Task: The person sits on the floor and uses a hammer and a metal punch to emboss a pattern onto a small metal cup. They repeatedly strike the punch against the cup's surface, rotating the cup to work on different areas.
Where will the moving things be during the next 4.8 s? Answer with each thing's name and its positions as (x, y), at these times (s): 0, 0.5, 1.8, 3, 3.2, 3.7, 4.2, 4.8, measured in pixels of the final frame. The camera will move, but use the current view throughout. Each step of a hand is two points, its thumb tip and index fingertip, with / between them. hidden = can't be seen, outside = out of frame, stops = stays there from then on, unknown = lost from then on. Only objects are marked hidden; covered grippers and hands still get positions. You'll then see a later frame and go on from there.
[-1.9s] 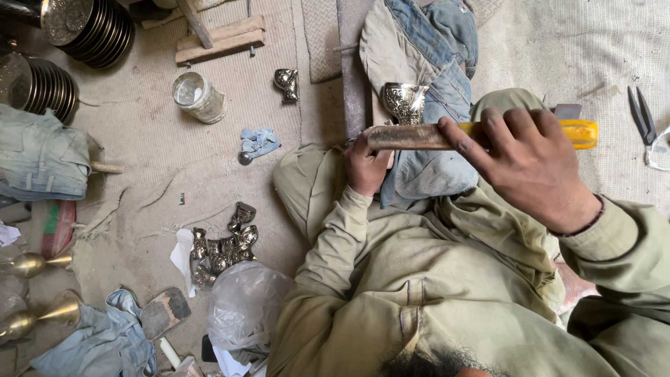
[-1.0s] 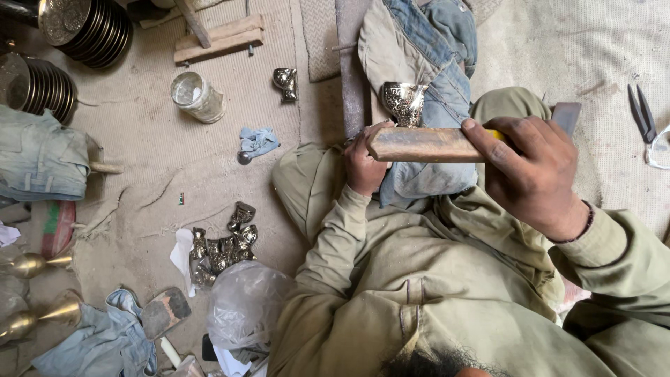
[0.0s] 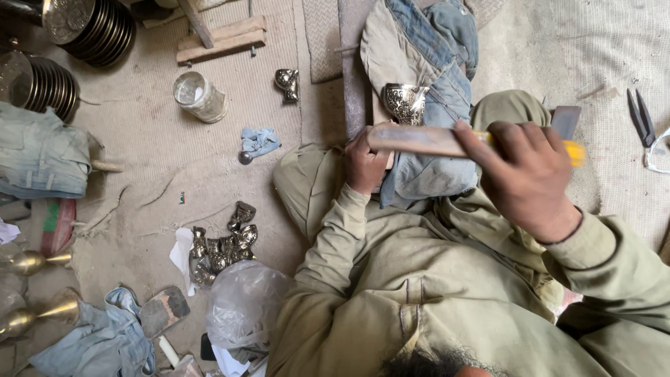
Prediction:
flat striking bar with yellow handle: (473, 145) (502, 127) hidden hidden hidden hidden hidden hidden
dark metal punch: hidden (367, 145) (334, 122) (392, 136) (388, 146) (380, 150) (382, 163) (320, 183)
small engraved metal cup: (404, 108) (404, 108) (403, 109) (440, 112) (437, 116) (417, 122) (420, 134) (340, 159)
left hand: (394, 139)/(390, 127) (384, 132)/(378, 119) (338, 121)/(334, 114) (422, 129)/(408, 92) (407, 142)/(413, 103) (406, 149)/(394, 104) (409, 155)/(395, 114) (344, 161)/(321, 146)
right hand: (489, 151)/(464, 123) (523, 134)/(496, 104) (396, 102)/(404, 85) (485, 91)/(458, 84) (488, 78)/(444, 77) (467, 84)/(431, 85) (464, 91)/(436, 82) (450, 98)/(427, 91)

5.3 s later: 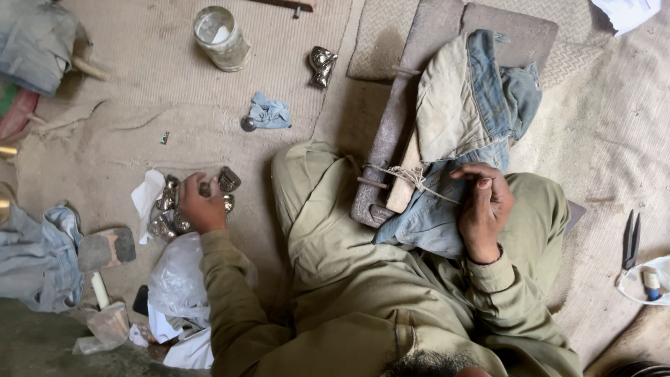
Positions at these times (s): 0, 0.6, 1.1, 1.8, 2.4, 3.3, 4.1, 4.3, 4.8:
dark metal punch: (205, 190) (263, 155) (332, 113) (403, 209) (399, 202) (407, 186) (414, 125) (429, 115) (450, 101)
small engraved metal cup: (278, 189) (212, 192) stops
small engraved metal cup: (321, 65) (325, 64) (393, 83) (451, 174) (448, 165) stops
left hand: (219, 173)/(207, 168) (336, 79)/(318, 79) (364, 115)/(356, 89) (407, 208)/(417, 187) (409, 191)/(422, 185) (419, 186)/(420, 173) (428, 137)/(422, 116) (445, 131)/(441, 109) (463, 123)/(454, 89)
right hand: (486, 178)/(467, 168) (495, 176)/(494, 168) (475, 174)/(482, 158) (440, 182)/(475, 142) (439, 177)/(460, 138) outside (533, 243)/(555, 233) (535, 249)/(548, 240) (598, 206)/(616, 182)

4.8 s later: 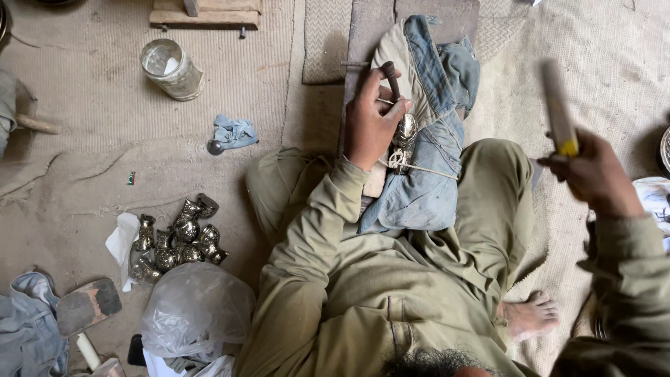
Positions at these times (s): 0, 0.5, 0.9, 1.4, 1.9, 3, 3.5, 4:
flat striking bar with yellow handle: (562, 124) (498, 35) (499, 38) (492, 31) (491, 23) (492, 41) (490, 52) (500, 57)
right hand: (543, 153)/(552, 129) (495, 46)/(515, 25) (508, 33)/(511, 34) (523, 30)/(518, 33) (515, 30)/(520, 37) (510, 35)/(508, 35) (513, 47)/(513, 51) (510, 41)/(511, 46)

